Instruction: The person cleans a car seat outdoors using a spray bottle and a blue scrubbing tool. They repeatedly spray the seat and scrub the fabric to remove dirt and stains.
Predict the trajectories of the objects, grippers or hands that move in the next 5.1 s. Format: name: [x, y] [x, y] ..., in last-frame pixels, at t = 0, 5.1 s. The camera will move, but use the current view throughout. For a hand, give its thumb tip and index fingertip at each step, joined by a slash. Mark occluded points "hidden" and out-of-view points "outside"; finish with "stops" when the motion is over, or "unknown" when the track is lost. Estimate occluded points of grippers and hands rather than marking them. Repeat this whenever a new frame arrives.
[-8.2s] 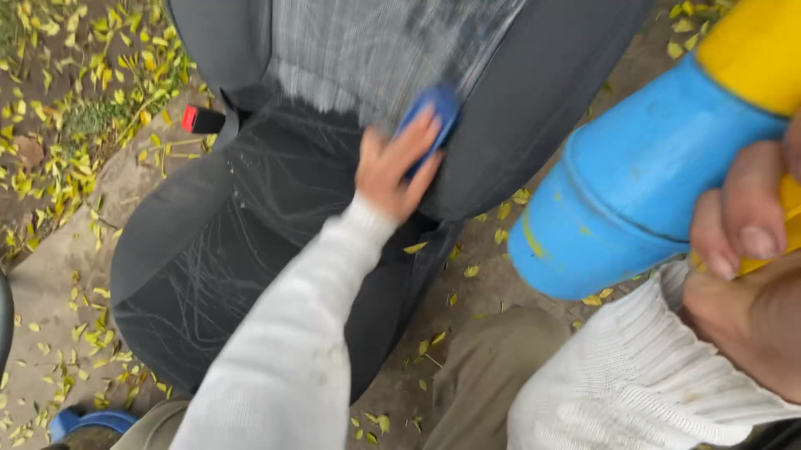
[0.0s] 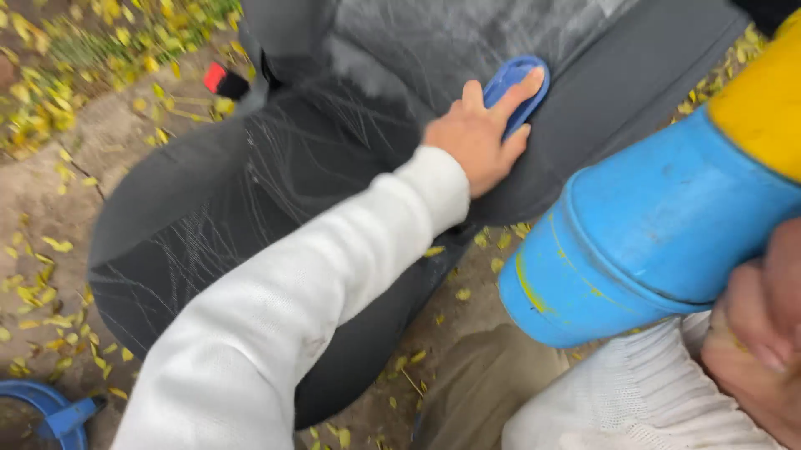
blue and yellow spray bottle: [686, 210] [696, 233]
blue scrubbing brush: [511, 98] [506, 63]
left hand: [501, 105]/[493, 62] [492, 78]/[476, 35]

